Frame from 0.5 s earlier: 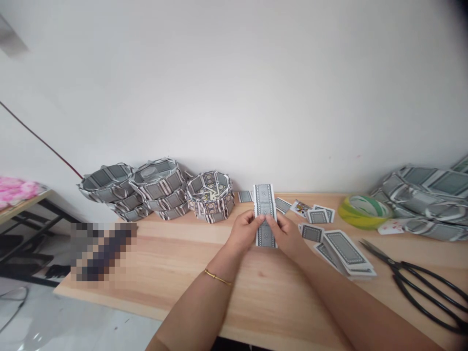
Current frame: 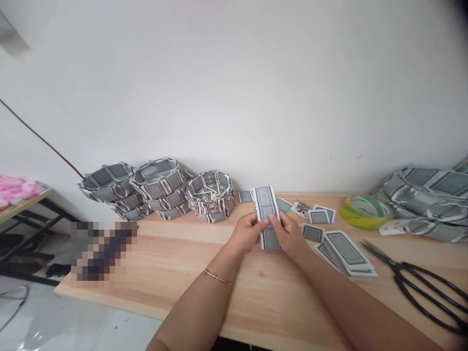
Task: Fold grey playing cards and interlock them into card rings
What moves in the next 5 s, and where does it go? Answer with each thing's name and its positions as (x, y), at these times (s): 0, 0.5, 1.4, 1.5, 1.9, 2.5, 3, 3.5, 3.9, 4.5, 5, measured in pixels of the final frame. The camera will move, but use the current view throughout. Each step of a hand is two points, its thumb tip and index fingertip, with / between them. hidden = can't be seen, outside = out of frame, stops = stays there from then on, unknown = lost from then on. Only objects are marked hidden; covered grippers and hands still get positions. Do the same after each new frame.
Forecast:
folded grey playing card strip: (268, 217) (264, 220) (270, 224) (270, 224) (267, 226) (260, 223) (264, 222) (261, 218) (257, 215) (262, 210) (269, 215)
left hand: (271, 220)/(272, 220) (263, 213)/(265, 215) (271, 221)/(273, 222) (271, 221)/(273, 221) (268, 217)/(270, 217) (255, 208)/(258, 207) (266, 215)/(267, 214) (265, 215)/(265, 212) (259, 210)/(259, 209) (265, 214)/(266, 212) (273, 222)/(274, 216)
right hand: (270, 215)/(269, 221) (267, 219)/(265, 225) (271, 215)/(271, 223) (271, 215)/(271, 223) (269, 215)/(268, 223) (268, 216)/(270, 226) (269, 217)/(274, 227) (268, 216)/(271, 226) (263, 222)/(269, 232) (268, 216)/(272, 226) (272, 213)/(267, 215)

